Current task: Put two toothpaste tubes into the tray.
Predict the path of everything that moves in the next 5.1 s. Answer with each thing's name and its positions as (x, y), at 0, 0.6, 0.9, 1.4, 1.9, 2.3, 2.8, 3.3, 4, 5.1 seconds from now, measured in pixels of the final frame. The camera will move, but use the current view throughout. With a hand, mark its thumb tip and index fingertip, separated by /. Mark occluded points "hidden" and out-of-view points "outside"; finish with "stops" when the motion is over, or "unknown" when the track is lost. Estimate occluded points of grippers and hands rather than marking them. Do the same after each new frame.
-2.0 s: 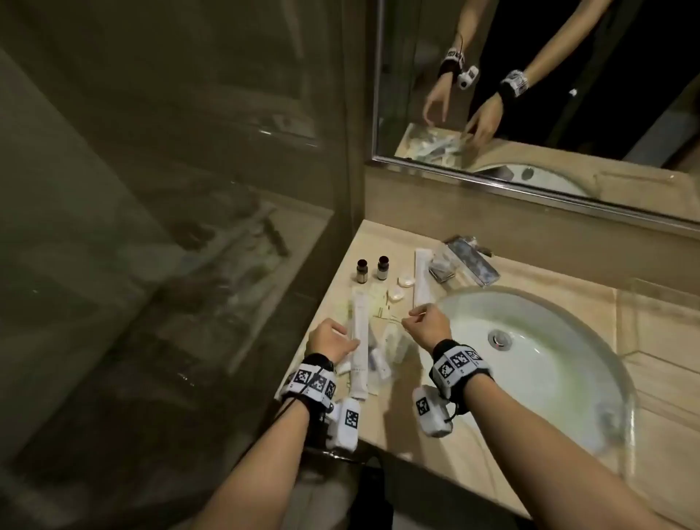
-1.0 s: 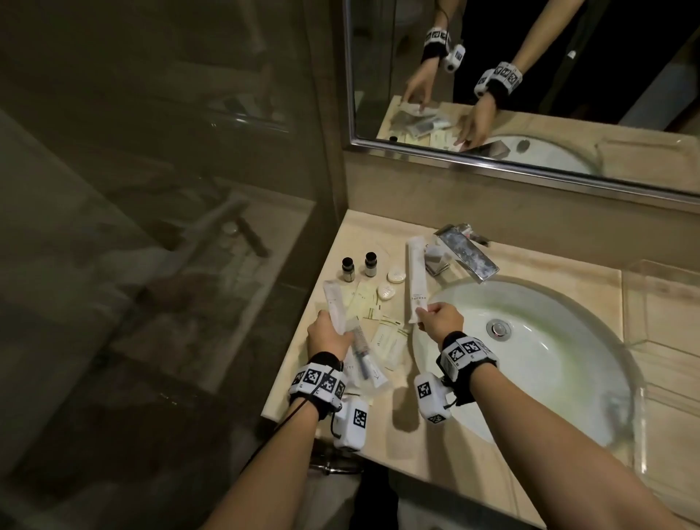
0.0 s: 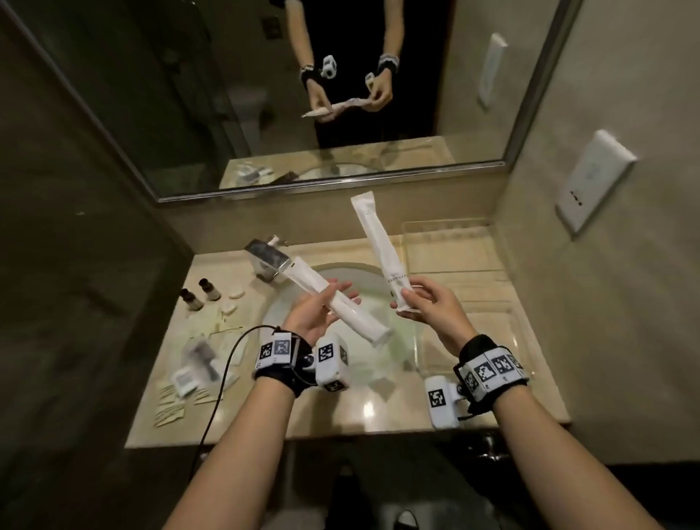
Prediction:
long white toothpaste packet: (337, 302) (397, 316) (407, 318) (411, 321) (422, 295) (439, 301) (471, 347) stops
long white toothpaste packet: (382, 249) (471, 334) (475, 341) (474, 346) (471, 355) (471, 355) (471, 355) hidden hidden hidden
left hand: (337, 284)/(339, 283) (400, 299)/(401, 304) (409, 305)/(408, 309) (409, 308)/(406, 309) (417, 287)/(419, 292) (425, 290)/(429, 290) (436, 351)/(435, 341) (429, 357)/(439, 346) (436, 364)/(441, 349) (432, 350)/(441, 345)
right hand: (403, 292)/(399, 284) (509, 337)/(513, 338) (511, 346)/(523, 341) (465, 347)/(461, 342) (467, 324)/(463, 329) (468, 317)/(462, 321) (521, 351)/(507, 344) (522, 354)/(511, 345) (507, 354)/(504, 347) (521, 357)/(504, 347)

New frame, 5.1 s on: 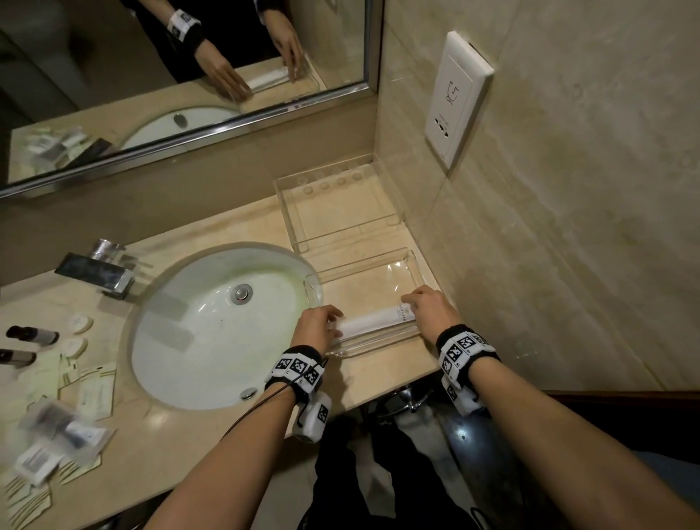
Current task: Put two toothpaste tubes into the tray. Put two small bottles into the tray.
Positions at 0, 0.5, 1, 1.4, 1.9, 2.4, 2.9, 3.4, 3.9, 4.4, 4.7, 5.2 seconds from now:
long white toothpaste packet: (372, 321) (386, 320) stops
small dark bottle with white label: (15, 357) (15, 357) (15, 357) (15, 357) (7, 356) outside (17, 252) (278, 221) (364, 275) (373, 284) (377, 283) (400, 279)
small dark bottle with white label: (33, 335) (33, 335) (33, 335) (33, 335) (28, 334) outside (55, 235) (309, 213) (397, 269) (403, 279) (410, 277) (411, 277)
left hand: (332, 328)/(341, 319) (245, 336)/(241, 328) (92, 435)/(87, 429) outside (6, 362)/outside outside outside/(10, 247) (279, 222)/(283, 218) (369, 274)/(360, 278) (377, 285)/(365, 284) (381, 285)/(371, 285) (390, 282)/(390, 273)
right hand: (421, 306)/(404, 299) (296, 283)/(287, 280) (146, 356)/(135, 361) (46, 357)/(45, 353) (16, 347)/(19, 324) outside (55, 239)/(51, 228) (312, 218)/(301, 210) (390, 273)/(400, 269) (401, 285)/(413, 276) (406, 280)/(420, 277) (420, 283)/(422, 281)

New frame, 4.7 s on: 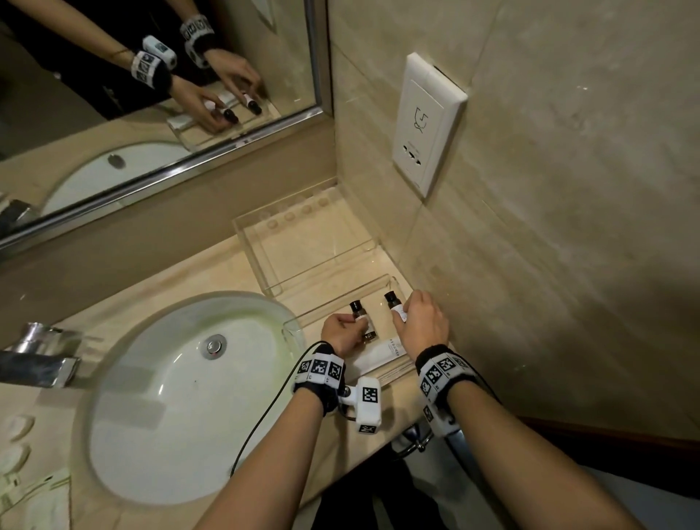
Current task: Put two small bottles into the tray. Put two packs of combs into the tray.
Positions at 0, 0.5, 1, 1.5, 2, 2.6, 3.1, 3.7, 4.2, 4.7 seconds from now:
small dark bottle with white label: (363, 320) (386, 313) (386, 314) (387, 316) (388, 318) (383, 321) stops
long pale yellow comb packet: outside outside outside outside outside outside outside outside (0, 494) outside
left hand: (368, 321)/(356, 322) (377, 316)/(375, 307) (392, 318)/(382, 299) (393, 323)/(380, 303) (387, 320)/(374, 299) (210, 376)/(212, 374) outside outside outside outside
right hand: (393, 312)/(407, 306) (409, 313)/(411, 311) (405, 317)/(406, 304) (401, 317)/(389, 287) (397, 315)/(389, 283) (239, 349)/(235, 339) (54, 497)/(55, 490) outside outside outside

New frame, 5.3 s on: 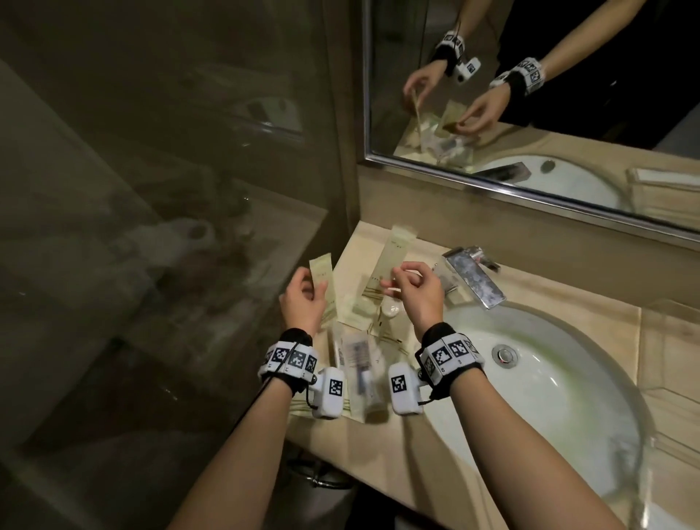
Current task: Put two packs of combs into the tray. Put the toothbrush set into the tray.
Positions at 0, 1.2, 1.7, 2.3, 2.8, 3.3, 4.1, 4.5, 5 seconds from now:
long pale yellow comb packet: (324, 286) (656, 411) (695, 460) (689, 479) outside outside (699, 479) stops
long pale yellow comb packet: (387, 266) (666, 406) outside (690, 477) outside outside (699, 476) stops
left hand: (325, 282)/(318, 281) outside outside (674, 460)/(679, 458) (695, 485)/outside (682, 473)/outside (650, 443)/(654, 438) (502, 420)/(503, 418) (359, 391)/(355, 387)
right hand: (396, 270)/(399, 268) outside outside outside outside outside outside (580, 411)/(576, 408) (403, 384)/(408, 379)

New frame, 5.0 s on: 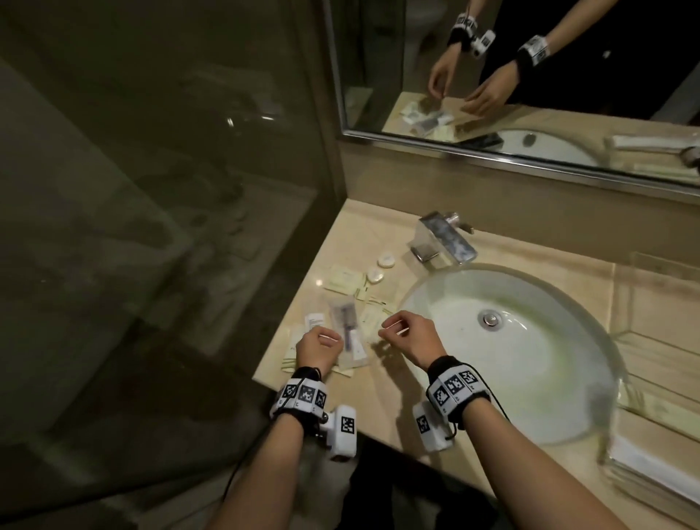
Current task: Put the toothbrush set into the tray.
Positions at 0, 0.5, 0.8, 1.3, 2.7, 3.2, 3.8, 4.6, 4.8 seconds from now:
translucent toothbrush set pouch: (349, 332) (340, 323) (346, 318) (381, 315) (654, 439) (655, 438) (644, 433) stops
small clear packet with white card: (315, 322) (315, 322) (314, 324) (323, 313) (609, 369) (613, 366) (648, 394) outside outside
left hand: (343, 344)/(340, 341) (312, 344)/(311, 340) (319, 333)/(305, 324) (322, 318)/(315, 318) (619, 384)/(607, 375) (618, 378)/(609, 369) (656, 396)/(642, 387) (684, 437)/(692, 429) (699, 453)/outside
right hand: (382, 333)/(387, 330) (334, 342)/(360, 328) (346, 330)/(360, 326) (378, 313)/(391, 311) outside outside outside outside outside

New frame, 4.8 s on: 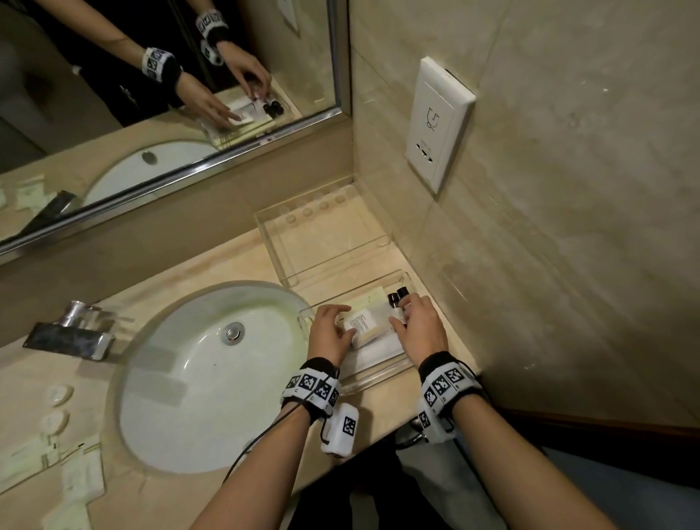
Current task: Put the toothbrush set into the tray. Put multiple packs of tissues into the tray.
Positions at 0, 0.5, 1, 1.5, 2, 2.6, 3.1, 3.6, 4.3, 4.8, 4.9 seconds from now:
pale yellow tissue pack: (63, 518) (63, 518) (63, 518) (63, 518) (63, 518) (63, 518) (70, 512) (195, 375) (291, 326) (306, 326) (308, 327)
pale yellow tissue pack: (82, 473) (82, 473) (82, 473) (82, 473) (82, 473) (71, 476) (96, 446) (213, 347) (323, 300) (320, 319) (321, 321)
left hand: (353, 332)/(352, 312) (356, 344)/(362, 319) (358, 345)/(358, 319) (318, 331)/(317, 318) (102, 456)/(100, 445) outside (60, 509)/(48, 509) (181, 375)/(174, 370) (271, 328)/(282, 316) (300, 317)/(309, 313) (302, 318)/(313, 314)
right hand: (392, 318)/(399, 307) (386, 322)/(384, 300) (383, 325)/(381, 301) (347, 306)/(349, 294) (133, 408)/(134, 400) (62, 508)/(64, 446) (81, 452)/(98, 423) (222, 346)/(223, 339) (336, 306)/(338, 293) (338, 327)/(339, 319) (339, 330)/(339, 322)

